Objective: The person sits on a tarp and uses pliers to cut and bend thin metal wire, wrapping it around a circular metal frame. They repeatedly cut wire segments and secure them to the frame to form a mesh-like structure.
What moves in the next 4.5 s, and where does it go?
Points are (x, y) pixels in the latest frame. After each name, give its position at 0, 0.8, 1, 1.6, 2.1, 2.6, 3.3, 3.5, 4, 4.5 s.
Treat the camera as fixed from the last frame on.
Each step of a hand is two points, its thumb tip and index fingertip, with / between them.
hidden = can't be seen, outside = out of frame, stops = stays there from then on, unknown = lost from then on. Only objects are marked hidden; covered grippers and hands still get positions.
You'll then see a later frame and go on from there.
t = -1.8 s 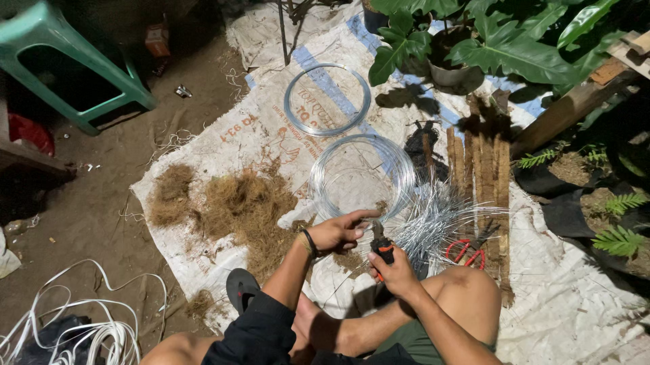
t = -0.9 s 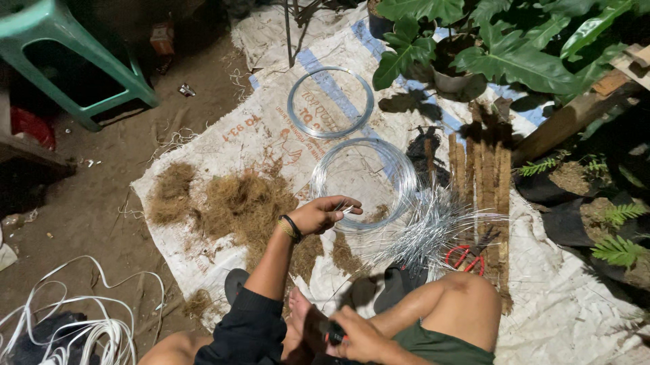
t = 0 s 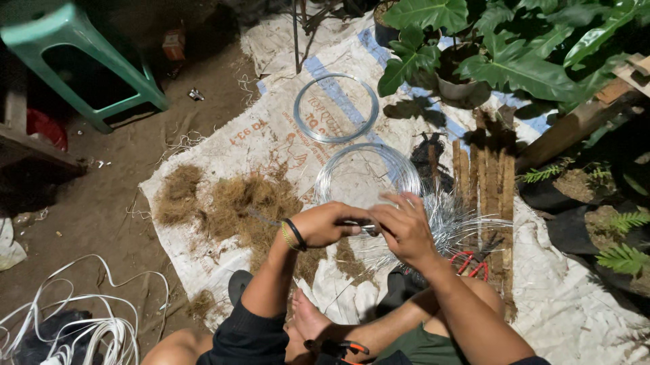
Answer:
small bundle of straight wire strands: (325, 225) (371, 217) (376, 217) (379, 221) (380, 222) (378, 224) (379, 225) (371, 223) (319, 215) (306, 215)
left hand: (360, 234)/(375, 222) (375, 208)/(378, 212) (384, 212)/(384, 216) (380, 213)/(379, 194) (385, 217)/(382, 197) (381, 214)/(377, 206) (383, 215)/(389, 216) (367, 205)/(374, 214) (269, 155)/(278, 167) (234, 146)/(245, 158)
right hand: (380, 222)/(373, 211) (389, 222)/(387, 223) (392, 224)/(388, 223) (388, 228)/(386, 223) (385, 229)/(383, 227) (380, 236)/(380, 226) (382, 233)/(381, 228) (374, 232)/(372, 227) (360, 252)/(353, 255) (361, 258)/(356, 267)

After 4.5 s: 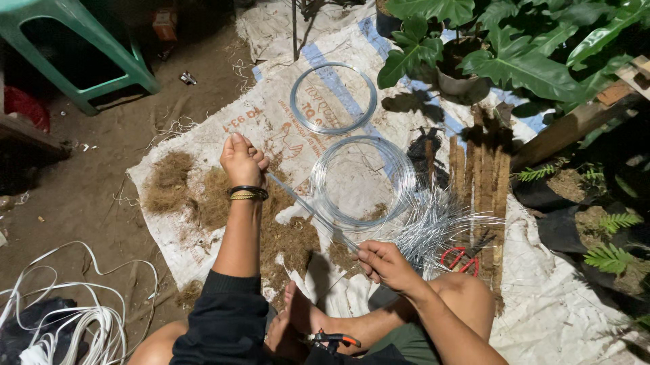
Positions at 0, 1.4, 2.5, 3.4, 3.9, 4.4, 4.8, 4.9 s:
small bundle of straight wire strands: (307, 207) (341, 225) (398, 217) (378, 222) (305, 209) (303, 214) (326, 227) (333, 234)
left hand: (233, 133)/(245, 146) (353, 238)/(360, 234) (398, 219)/(395, 220) (382, 199)/(386, 208) (253, 160)/(263, 164) (237, 167)/(247, 163) (340, 214)/(340, 211) (365, 237)/(363, 242)
right hand: (361, 253)/(355, 261) (391, 243)/(392, 240) (419, 212)/(416, 209) (380, 228)/(371, 222) (350, 249)/(345, 241) (365, 243)/(361, 240) (372, 238)/(369, 239) (380, 239)/(368, 238)

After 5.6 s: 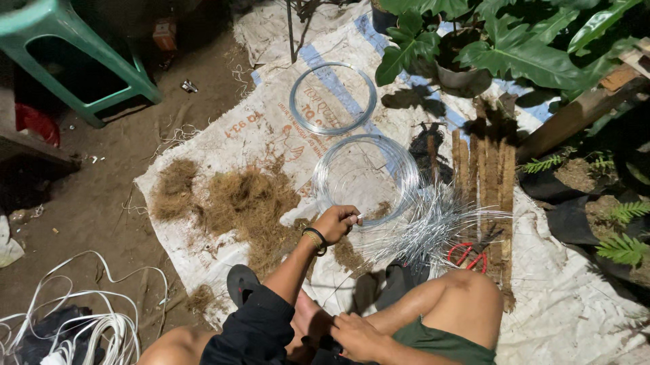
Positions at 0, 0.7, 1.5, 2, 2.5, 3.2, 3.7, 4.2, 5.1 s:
pliers with black and orange handles: (333, 343) (380, 246) (379, 253) (379, 263) (370, 267) (330, 345) (336, 348) stops
small bundle of straight wire strands: (330, 227) (329, 236) (335, 235) (336, 242) (336, 239) (338, 227) (348, 230) (356, 203) (413, 242)
left hand: (357, 219)/(359, 225) (360, 224)/(362, 222) (365, 235)/(373, 224) (362, 247)/(381, 242) (354, 243)/(374, 237) (347, 230)/(370, 218) (353, 234)/(376, 227) (356, 200)/(360, 207) (382, 237)/(381, 234)
right hand: (342, 356)/(338, 336) (371, 255)/(373, 254) (370, 258)/(374, 258) (365, 269)/(373, 273) (364, 269)/(356, 263) (337, 354)/(325, 329) (389, 251)/(407, 233) (393, 232)/(387, 231) (423, 210)/(418, 212)

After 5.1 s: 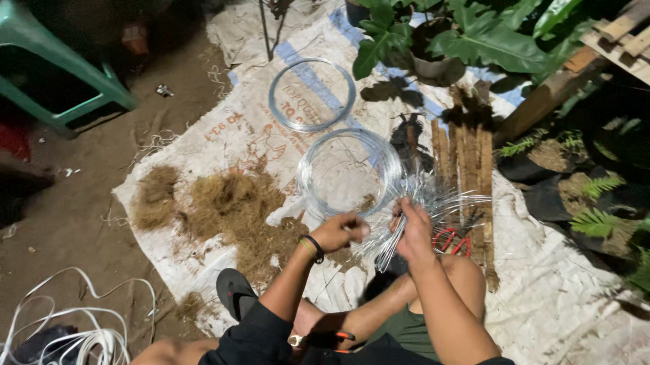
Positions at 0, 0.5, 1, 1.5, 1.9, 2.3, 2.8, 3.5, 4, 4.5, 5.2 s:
small bundle of straight wire strands: (398, 231) (425, 217) (430, 211) (437, 213) hidden hidden hidden hidden hidden hidden hidden
thin loose wire strands: hidden hidden hidden hidden (283, 195) (325, 239) (332, 272) (300, 246) (307, 239) (308, 233) (323, 233)
left hand: (367, 229)/(366, 226) (381, 246)/(377, 247) (371, 258)/(367, 250) (235, 234)/(246, 222) (274, 200)/(271, 202) (313, 244)/(308, 242) (308, 303)/(310, 298) (296, 230)/(286, 207) (306, 214)/(305, 202) (305, 217)/(299, 200) (325, 229)/(323, 213)
right hand: (405, 199)/(400, 202) (441, 194)/(434, 198) (444, 190)/(438, 196) (447, 192)/(443, 201) (432, 211)/(446, 214) (354, 224)/(342, 218) (354, 212)/(340, 211) (310, 257)/(302, 257) (315, 255)/(311, 262) (323, 244)/(313, 248) (324, 240)/(325, 256)

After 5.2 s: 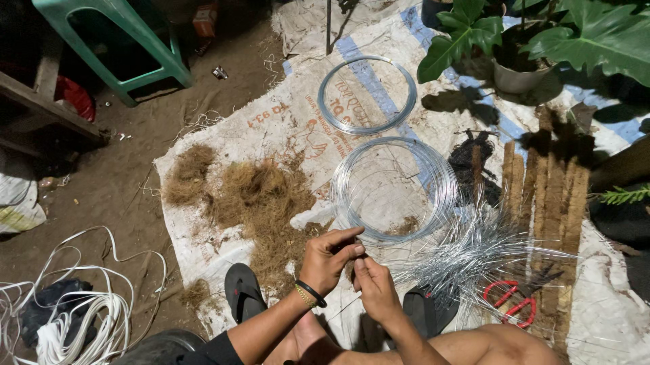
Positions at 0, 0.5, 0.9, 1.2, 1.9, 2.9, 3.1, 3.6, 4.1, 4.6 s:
thin loose wire strands: (357, 251) (349, 247) (350, 251) (350, 252) (288, 222) (351, 256) (353, 250) (356, 252) (369, 250) (383, 254)
left hand: (360, 248)/(362, 229) (348, 238)/(346, 220) (353, 244)/(350, 232) (351, 247)/(349, 233) (224, 173)/(213, 164) (342, 257)/(349, 254) (333, 252)/(335, 250) (332, 257)/(340, 253) (362, 252)/(361, 251) (378, 256)/(374, 258)
right hand: (358, 260)/(356, 278) (353, 263)/(352, 250) (353, 262)/(352, 263) (352, 261)/(351, 263) (350, 266)/(346, 268) (356, 266)/(356, 262) (364, 264)/(363, 258) (364, 262)/(366, 260) (384, 248)/(382, 246) (399, 247)/(393, 247)

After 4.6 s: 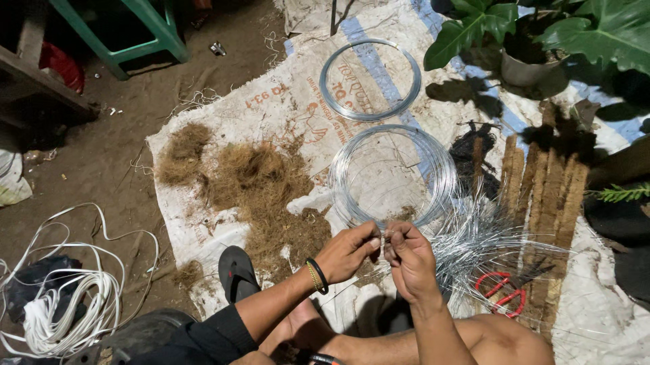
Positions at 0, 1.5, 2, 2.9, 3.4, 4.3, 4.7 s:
pliers with black and orange handles: (315, 358) (315, 358) (315, 358) (315, 358) (315, 358) (315, 358) (299, 362)
thin loose wire strands: (383, 239) (344, 227) (318, 209) (304, 207) (315, 233) (324, 212) (324, 220)
left hand: (378, 241)/(374, 243) (345, 202)/(351, 204) (263, 157)/(273, 162) (222, 162)/(230, 164) (232, 191)/(214, 179) (326, 227)/(325, 231) (324, 224)/(330, 220)
right hand: (399, 233)/(393, 233) (349, 246)/(348, 235) (357, 243)/(349, 233) (360, 234)/(357, 230) (362, 245)/(354, 241) (318, 357)/(313, 306) outside/(301, 344)

